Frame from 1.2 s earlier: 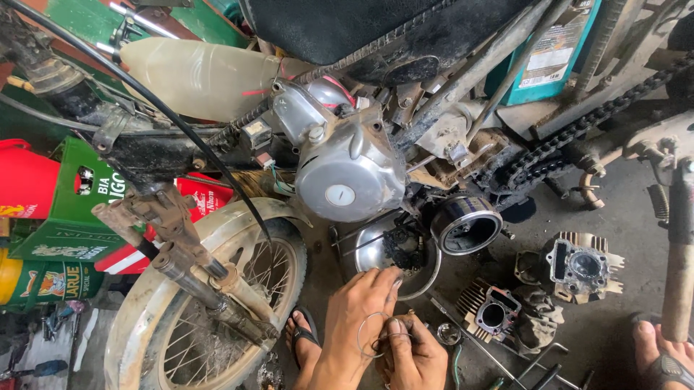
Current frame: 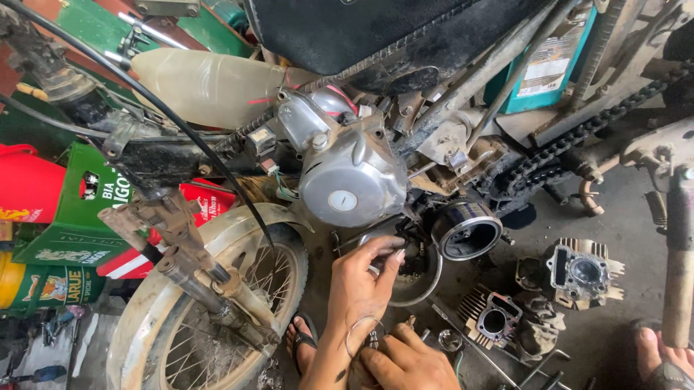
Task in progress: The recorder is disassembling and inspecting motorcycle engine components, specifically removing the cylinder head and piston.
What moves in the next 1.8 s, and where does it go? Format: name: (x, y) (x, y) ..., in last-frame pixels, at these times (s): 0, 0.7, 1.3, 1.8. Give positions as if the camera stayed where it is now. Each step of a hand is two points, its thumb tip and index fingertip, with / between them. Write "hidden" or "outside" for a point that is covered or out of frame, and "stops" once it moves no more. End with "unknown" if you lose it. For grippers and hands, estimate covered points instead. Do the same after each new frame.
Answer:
left hand: (401, 255)/(400, 241) (397, 257)/(394, 245) (396, 258)/(394, 245) (389, 270)/(384, 255)
right hand: (373, 372)/(364, 349) (365, 366)/(369, 353) (369, 374)/(369, 351) (391, 335)/(400, 319)

